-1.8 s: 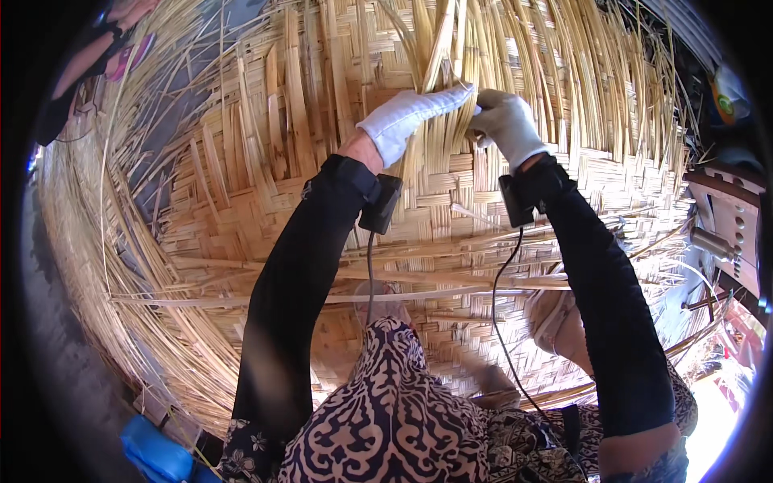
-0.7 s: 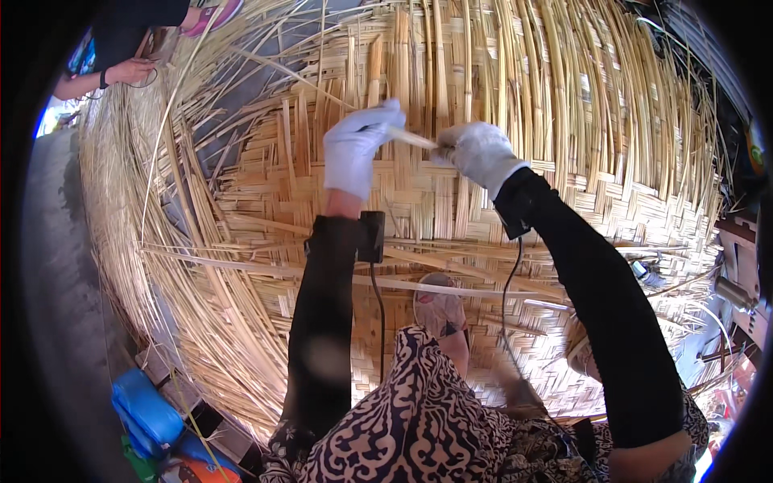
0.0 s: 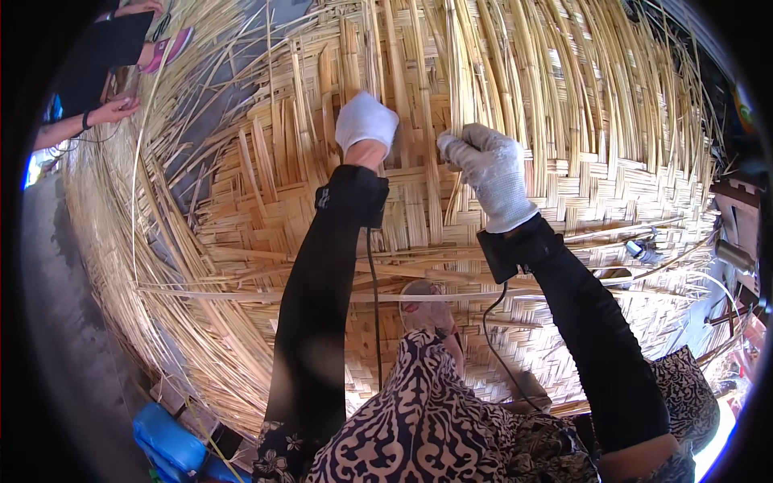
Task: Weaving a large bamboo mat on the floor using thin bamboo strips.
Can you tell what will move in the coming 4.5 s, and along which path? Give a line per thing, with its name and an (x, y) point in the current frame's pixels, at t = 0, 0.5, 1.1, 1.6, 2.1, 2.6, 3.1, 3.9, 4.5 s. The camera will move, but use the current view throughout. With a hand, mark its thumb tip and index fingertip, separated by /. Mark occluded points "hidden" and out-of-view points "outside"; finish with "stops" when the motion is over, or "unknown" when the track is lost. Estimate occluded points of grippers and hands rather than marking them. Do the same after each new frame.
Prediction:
thin bamboo strip: (457, 91) (379, 133) (312, 180) (322, 185) stops
left hand: (385, 107)/(370, 106) (411, 111)/(402, 106) (354, 165)/(344, 153) (386, 221)/(386, 219) (396, 223)/(395, 217) (392, 222)/(395, 218) (390, 225)/(393, 220) (389, 223)/(385, 215) (362, 55)/(370, 52)
right hand: (443, 139)/(448, 149) (419, 124)/(428, 118) (425, 182)/(419, 174) (369, 142)/(392, 136) (377, 144)/(394, 139) (383, 146)/(398, 139) (378, 146)/(398, 142) (380, 146)/(398, 140) (373, 139)/(376, 126)

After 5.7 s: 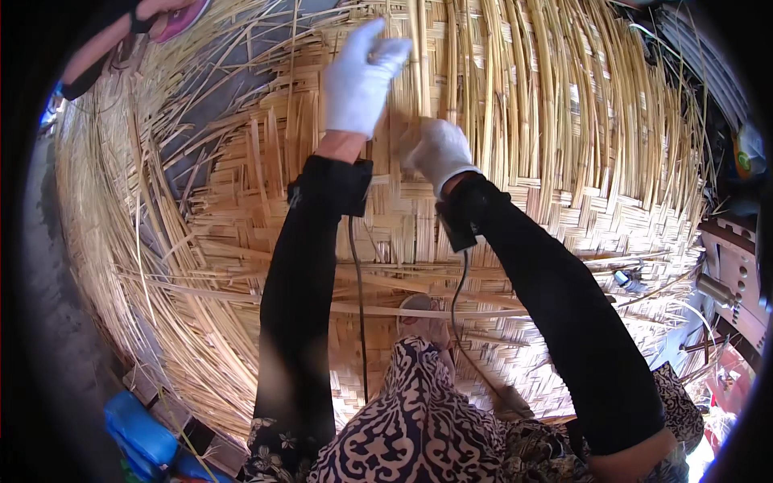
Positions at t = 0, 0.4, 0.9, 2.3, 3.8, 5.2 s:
left hand: (404, 47)/(384, 36) (407, 217)/(395, 212) (439, 210)/(425, 218) (336, 154)/(330, 147) (269, 178)/(233, 136) (245, 172)/(240, 164)
right hand: (409, 151)/(413, 141) (411, 157)/(415, 141) (448, 143)/(448, 134) (375, 173)/(378, 171) (288, 170)/(297, 177) (289, 175)/(282, 163)

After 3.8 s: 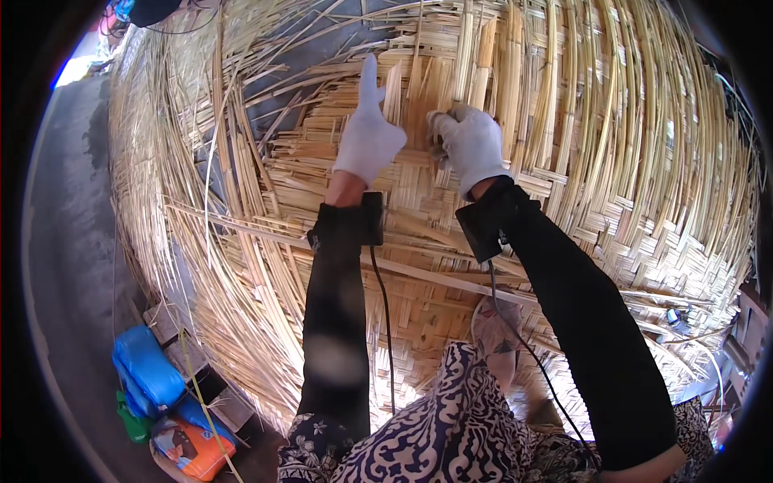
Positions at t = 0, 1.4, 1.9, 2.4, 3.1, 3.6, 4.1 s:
short flat bamboo strip: (393, 97) (393, 97) (393, 97) (425, 47) (530, 99) (551, 136) hidden
left hand: (403, 118)/(369, 63) (377, 104)/(370, 95) (371, 135)/(349, 125) (487, 116)/(467, 118) (590, 158)/(589, 145) (598, 206)/(580, 201) (601, 220)/(582, 212)
right hand: (432, 114)/(434, 126) (428, 120)/(420, 107) (479, 255)/(460, 232) (595, 346)/(594, 334) (613, 348)/(614, 340) (618, 345)/(618, 337) (625, 337)/(633, 325)

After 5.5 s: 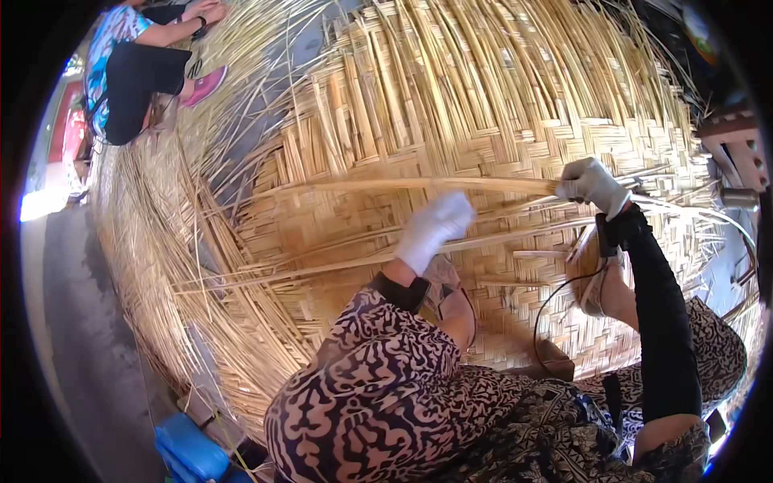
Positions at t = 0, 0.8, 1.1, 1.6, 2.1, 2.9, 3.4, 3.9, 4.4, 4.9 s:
long tan bamboo strip: (465, 185) (435, 237) (429, 227) (422, 288) hidden hidden hidden hidden hidden hidden
left hand: (459, 210)/(457, 204) (330, 237)/(326, 234) (331, 229)/(329, 224) (314, 292)/(319, 287) (309, 352)/(316, 357) (311, 393)/(308, 397) (288, 407)/(290, 406) (281, 406)/(288, 406) (271, 419)/(278, 420) (279, 410)/(276, 410)
right hand: (556, 189)/(563, 189) (549, 222)/(563, 217) (558, 222)/(568, 218) (511, 245)/(512, 238) (478, 291)/(479, 283) (485, 301)/(489, 290) (494, 295)/(498, 284) stops

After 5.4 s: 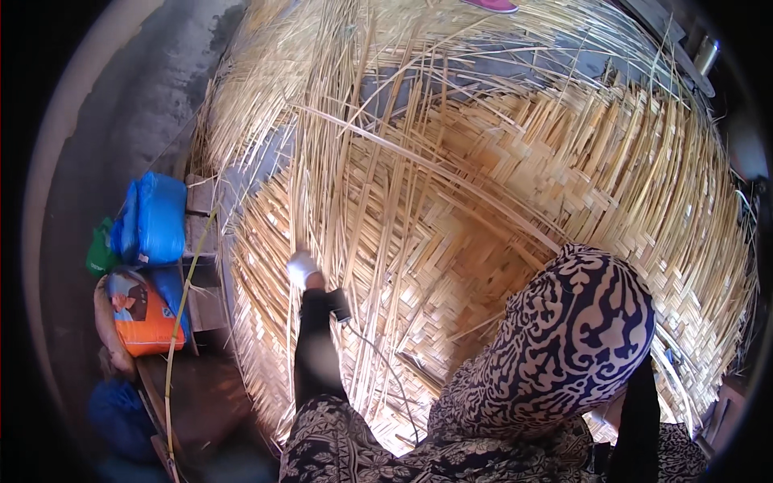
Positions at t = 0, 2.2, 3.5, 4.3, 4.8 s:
long wide golden bamboo strip: (300, 235) hidden (732, 312) (730, 294) (699, 198)
left hand: (295, 243)/(300, 248) (622, 70)/(633, 75) (716, 182)/(709, 178) (701, 181)/(697, 180) (668, 129)/(665, 129)

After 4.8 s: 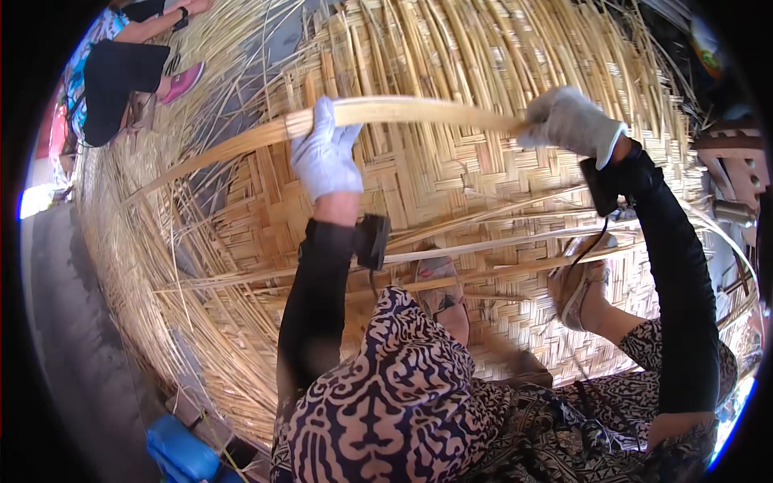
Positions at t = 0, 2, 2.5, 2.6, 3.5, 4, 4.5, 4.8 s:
long wide golden bamboo strip: (465, 115) (564, 93) (562, 96) (556, 94) (563, 69) (546, 53) (524, 68) (534, 93)
bunch of bamboo warp strips: (368, 72) (430, 86) (444, 79) (438, 79) (474, 40) (497, 24) (430, 27) (419, 64)
left hand: (324, 102)/(329, 99) (411, 54)/(436, 63) (441, 48)/(458, 59) (439, 54)/(452, 61) (471, 23)/(488, 30) (502, 20)/(518, 24) (404, 17)/(411, 19) (401, 57)/(394, 56)
right hand: (519, 138)/(528, 127) (555, 69)/(555, 68) (548, 78)/(551, 79) (547, 72)/(547, 76) (563, 63)/(551, 62) (555, 83)/(548, 82) (569, 94)/(563, 87) (587, 108)/(587, 100)

